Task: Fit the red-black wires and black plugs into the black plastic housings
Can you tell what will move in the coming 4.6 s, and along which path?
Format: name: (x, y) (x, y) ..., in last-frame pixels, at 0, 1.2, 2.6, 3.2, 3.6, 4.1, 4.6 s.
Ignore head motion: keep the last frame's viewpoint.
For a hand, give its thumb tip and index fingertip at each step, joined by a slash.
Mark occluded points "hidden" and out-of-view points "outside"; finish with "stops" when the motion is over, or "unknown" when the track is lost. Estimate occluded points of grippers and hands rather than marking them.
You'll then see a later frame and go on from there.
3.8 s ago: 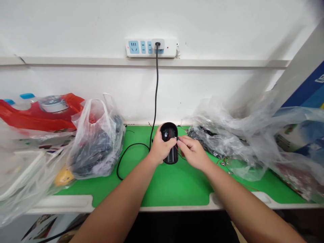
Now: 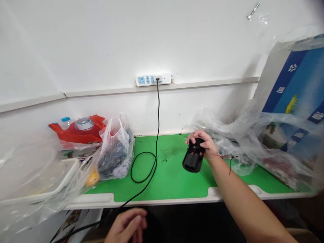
black plastic housing with wires: (194, 155) (161, 144) (167, 145) (169, 147) (168, 152) stops
small black plug: hidden hidden (180, 141) (177, 147) (175, 146) stops
right hand: (201, 145)/(196, 138) (182, 135)/(180, 136) (180, 143)/(179, 139) (178, 148)/(178, 147) (177, 148)/(175, 145) (178, 146)/(176, 147) (176, 148)/(175, 148)

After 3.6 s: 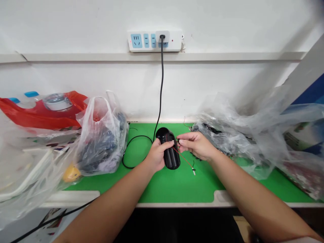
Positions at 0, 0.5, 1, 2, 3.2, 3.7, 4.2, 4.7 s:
black plastic housing with wires: (169, 148) (168, 148) (169, 148) (165, 148) (166, 146) (164, 147) stops
left hand: (174, 142)/(170, 138) (173, 142)/(170, 138) (175, 143)/(170, 140) (171, 142)/(167, 138) (166, 137)/(165, 135) unknown
right hand: (181, 143)/(178, 138) (182, 141)/(179, 141) (179, 143)/(178, 142) (172, 147)/(170, 152) (175, 146)/(169, 139) (172, 152)/(165, 143) (170, 149)/(165, 139) (171, 150)/(165, 143)

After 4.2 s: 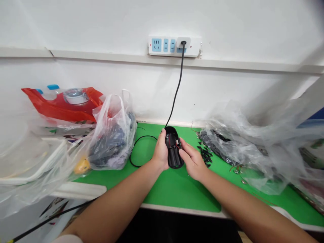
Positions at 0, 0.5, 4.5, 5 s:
right hand: (180, 151)/(175, 141) (182, 152)/(175, 145) outside outside

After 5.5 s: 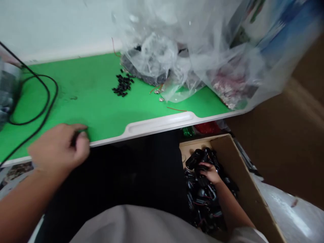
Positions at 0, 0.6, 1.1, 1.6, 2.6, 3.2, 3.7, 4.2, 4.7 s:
black plastic housing with wires: (194, 159) (195, 175) (95, 136) (14, 73) (14, 68) (9, 71) stops
black plastic housing with wires: hidden hidden hidden (16, 100) outside stops
black plastic housing with wires: hidden hidden hidden (71, 90) (73, 77) (44, 63) (43, 56) outside hidden
black plastic housing with wires: (204, 175) (224, 202) hidden (33, 70) (89, 44) (89, 49) (85, 50) (78, 55) (39, 78)
left hand: (83, 135)/(84, 125) (77, 121)/(88, 119) (55, 95)/(62, 94) outside/(17, 68) (27, 82)/(19, 71) (56, 79)/(59, 70) (67, 69)/(71, 78) (37, 56)/(46, 61) (35, 71)/(65, 70)
right hand: (201, 171)/(199, 164) (222, 196)/(208, 177) (157, 176)/(140, 114) (14, 68)/(26, 77) (90, 10)/(94, 20) (98, 17)/(95, 21) (93, 9)/(96, 18) (81, 11)/(78, 20) (3, 19)/(1, 23)

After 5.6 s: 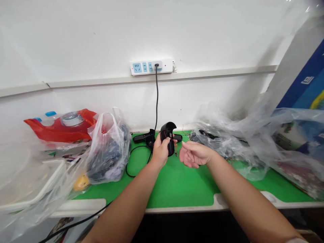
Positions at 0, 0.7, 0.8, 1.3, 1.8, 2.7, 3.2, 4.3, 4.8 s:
black plastic housing with wires: (168, 138) (163, 136) (163, 136) (168, 140) (172, 146) (172, 149) stops
left hand: (170, 138)/(169, 133) (164, 134)/(163, 129) (164, 134)/(164, 129) (169, 136)/(169, 132) (178, 141)/(176, 138) (177, 144)/(173, 140) (175, 142)/(169, 135) (177, 142)/(169, 132) (177, 143)/(171, 135)
right hand: (182, 143)/(181, 161) (180, 146)/(182, 151) (180, 147)/(183, 150) (184, 149)/(185, 155) (192, 156)/(192, 156) (185, 143)/(180, 138) (182, 140)/(179, 139) (179, 144)/(179, 143) (181, 144)/(181, 144)

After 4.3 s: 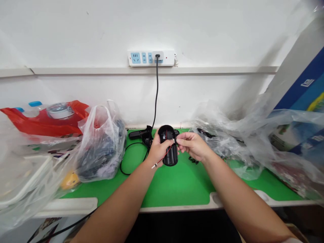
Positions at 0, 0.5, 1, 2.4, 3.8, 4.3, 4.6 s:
black plastic housing with wires: (169, 145) (168, 146) (166, 144) (166, 146) (166, 146) (177, 144) (177, 144)
left hand: (175, 140)/(167, 129) (176, 141)/(169, 132) (172, 139)/(165, 130) (171, 142)/(164, 130) (172, 141)/(167, 133) (185, 153)/(184, 144) (185, 150)/(186, 145)
right hand: (178, 142)/(177, 141) (179, 142)/(179, 142) (173, 140)/(173, 148) (173, 146)/(169, 147) (180, 137)/(176, 132) (181, 137)/(177, 128) (180, 138)/(177, 129)

